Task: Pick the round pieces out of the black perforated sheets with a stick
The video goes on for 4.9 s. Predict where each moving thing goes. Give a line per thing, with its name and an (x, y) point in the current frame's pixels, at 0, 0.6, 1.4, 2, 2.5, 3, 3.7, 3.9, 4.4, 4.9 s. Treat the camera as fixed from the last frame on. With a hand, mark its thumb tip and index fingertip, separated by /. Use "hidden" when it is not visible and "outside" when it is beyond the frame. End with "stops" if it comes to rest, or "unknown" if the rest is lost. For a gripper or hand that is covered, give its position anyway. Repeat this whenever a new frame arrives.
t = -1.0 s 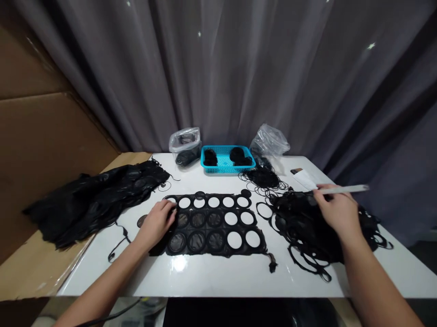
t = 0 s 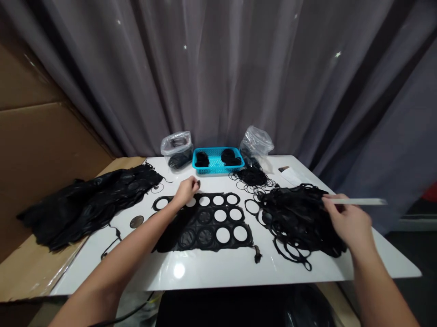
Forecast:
white stick: (355, 202) (305, 222) (218, 208) (207, 209) (198, 211) (198, 210) (200, 210) (199, 211) (190, 210) (180, 210)
black round mesh piece: (198, 183) (262, 205) hidden hidden hidden hidden hidden hidden hidden hidden
black round mesh piece: (204, 217) (204, 217) (204, 217) (215, 202) hidden hidden hidden hidden hidden hidden
left hand: (202, 184)/(202, 186) (251, 215)/(252, 217) (202, 244)/(206, 229) (202, 246)/(206, 229) (187, 249)/(189, 231) unknown
right hand: (323, 196)/(324, 202) (275, 206)/(275, 210) (206, 219)/(208, 220) (215, 203)/(213, 207) (189, 220)/(189, 223) (188, 221)/(189, 223) (188, 221)/(190, 223) (188, 222)/(191, 224) (193, 214)/(191, 218) (172, 218)/(172, 223)

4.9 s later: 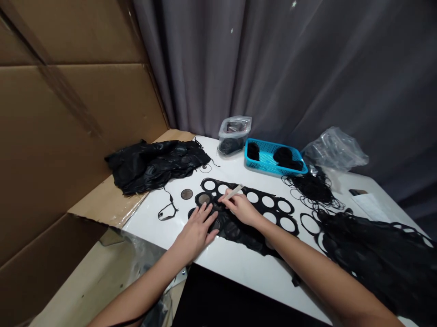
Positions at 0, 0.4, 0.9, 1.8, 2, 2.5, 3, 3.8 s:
white stick: (231, 193) (230, 195) (252, 176) (214, 190) (213, 194) (236, 172) (211, 209) (208, 201)
black round mesh piece: (218, 203) (218, 203) (238, 182) hidden hidden hidden hidden hidden
black round mesh piece: (203, 199) (203, 199) (203, 199) (203, 199) (201, 200) (221, 179) hidden hidden
black round mesh piece: hidden hidden hidden hidden hidden hidden (195, 219) (200, 207)
left hand: (216, 229)/(218, 213) (215, 230)/(218, 214) (215, 230)/(218, 214) (205, 226)/(207, 214) (204, 226)/(207, 214) (201, 226)/(205, 216) (195, 242)/(200, 231) (193, 238)/(200, 233)
right hand: (222, 199)/(220, 203) (220, 203)/(220, 205) (237, 180)/(235, 185) (204, 200)/(203, 202) (203, 203)/(202, 206) (222, 177)/(221, 182) (199, 219)/(198, 222) (204, 202)/(202, 209)

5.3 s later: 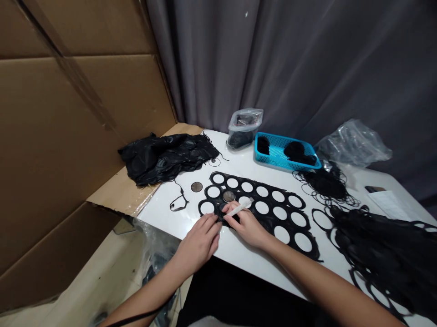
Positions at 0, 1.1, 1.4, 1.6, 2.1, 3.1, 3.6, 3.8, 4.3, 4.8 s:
white stick: (238, 209) (258, 211) (258, 213) (258, 214) (265, 215) (279, 218) (267, 237) (324, 201) outside (420, 257)
black perforated sheet: (253, 210) (253, 210) (253, 210) (253, 210) (253, 210) (253, 210) (253, 210) (253, 204) (254, 201) (254, 201)
black round mesh piece: (229, 195) (229, 195) (229, 195) (229, 195) (229, 195) (229, 195) (229, 195) (229, 195) (229, 193) (362, 240)
black round mesh piece: hidden hidden hidden hidden hidden (261, 224) (261, 218) (286, 205) hidden hidden
left hand: (218, 235)/(225, 226) (231, 237)/(240, 227) (231, 237)/(240, 230) (231, 237)/(240, 230) (229, 236)/(240, 231) (247, 240)/(260, 232) (247, 240)/(259, 233) (247, 242)/(260, 235) (232, 192)/(231, 194) (358, 227)/(344, 227)
right hand: (226, 215)/(227, 219) (245, 214)/(242, 218) (244, 219)/(244, 222) (244, 220)/(243, 223) (248, 213)/(243, 216) (264, 222)/(264, 226) (266, 219)/(258, 221) (296, 199)/(298, 207) outside (387, 241)/(368, 242)

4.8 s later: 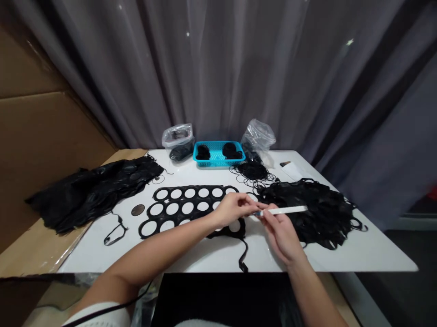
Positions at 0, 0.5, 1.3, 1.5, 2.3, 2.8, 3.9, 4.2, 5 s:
white stick: (283, 211) (282, 216) (244, 244) (267, 192) (248, 203) (234, 202) (234, 195) (252, 167) (228, 188)
left hand: (256, 203)/(253, 206) (232, 243)/(236, 233) (232, 247)/(237, 234) (232, 249)/(238, 237) (231, 233)/(234, 216) (229, 234)/(233, 216) (230, 220)/(232, 204) (230, 220)/(232, 205) (219, 216)/(218, 201)
right hand: (266, 207)/(263, 212) (262, 216)/(262, 224) (241, 228)/(235, 230) (256, 194)/(256, 199) (235, 207)/(235, 211) (241, 203)/(239, 206) (232, 196)/(230, 198) (250, 170)/(248, 173) (218, 194)/(220, 196)

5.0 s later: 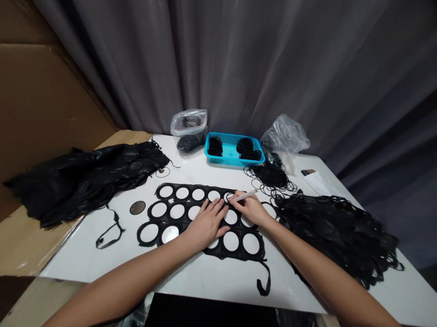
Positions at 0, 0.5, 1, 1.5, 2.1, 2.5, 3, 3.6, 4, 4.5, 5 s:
white stick: (244, 195) (264, 170) (227, 191) (226, 195) (227, 196) (223, 190) (218, 181) (209, 195) (226, 168) (195, 190) (189, 203)
left hand: (229, 227)/(230, 208) (228, 228)/(229, 208) (213, 226)/(213, 207) (213, 227)/(214, 208) (213, 227)/(214, 208) (212, 228)/(214, 208) (198, 223)/(196, 206) (197, 225)/(197, 206) (198, 226)/(198, 207) (184, 223)/(181, 206) (184, 223)/(182, 206)
right hand: (231, 201)/(233, 204) (254, 174)/(253, 178) (216, 198)/(222, 202) (215, 200)/(216, 204) (215, 201)/(216, 204) (223, 189)/(222, 193) (207, 188)/(214, 192) (198, 203)/(198, 205) (220, 171)/(219, 175) (183, 199)/(188, 202) (182, 205)/(182, 208)

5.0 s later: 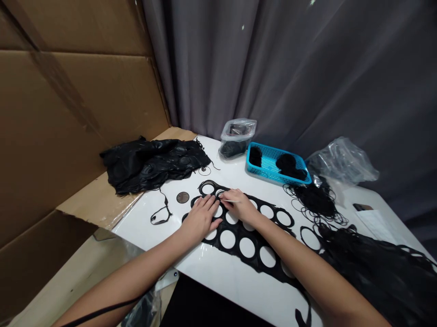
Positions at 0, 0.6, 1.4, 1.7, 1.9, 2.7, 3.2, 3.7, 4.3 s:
white stick: (229, 201) (236, 176) (213, 200) (241, 163) (239, 166) (214, 204) (215, 177) (233, 208) (223, 234)
left hand: (221, 219)/(221, 202) (212, 213)/(210, 198) (207, 210)/(206, 199) (206, 209)/(206, 198) (204, 209)/(204, 198) (199, 225)/(200, 216) (196, 223)/(201, 215) (212, 235)/(216, 221) (211, 235)/(215, 221)
right hand: (222, 201)/(221, 204) (224, 180)/(229, 185) (208, 196)/(207, 199) (233, 164)/(232, 168) (228, 170)/(232, 174) (201, 210)/(202, 214) (217, 183)/(214, 186) (218, 214)/(219, 218) (220, 217)/(214, 219)

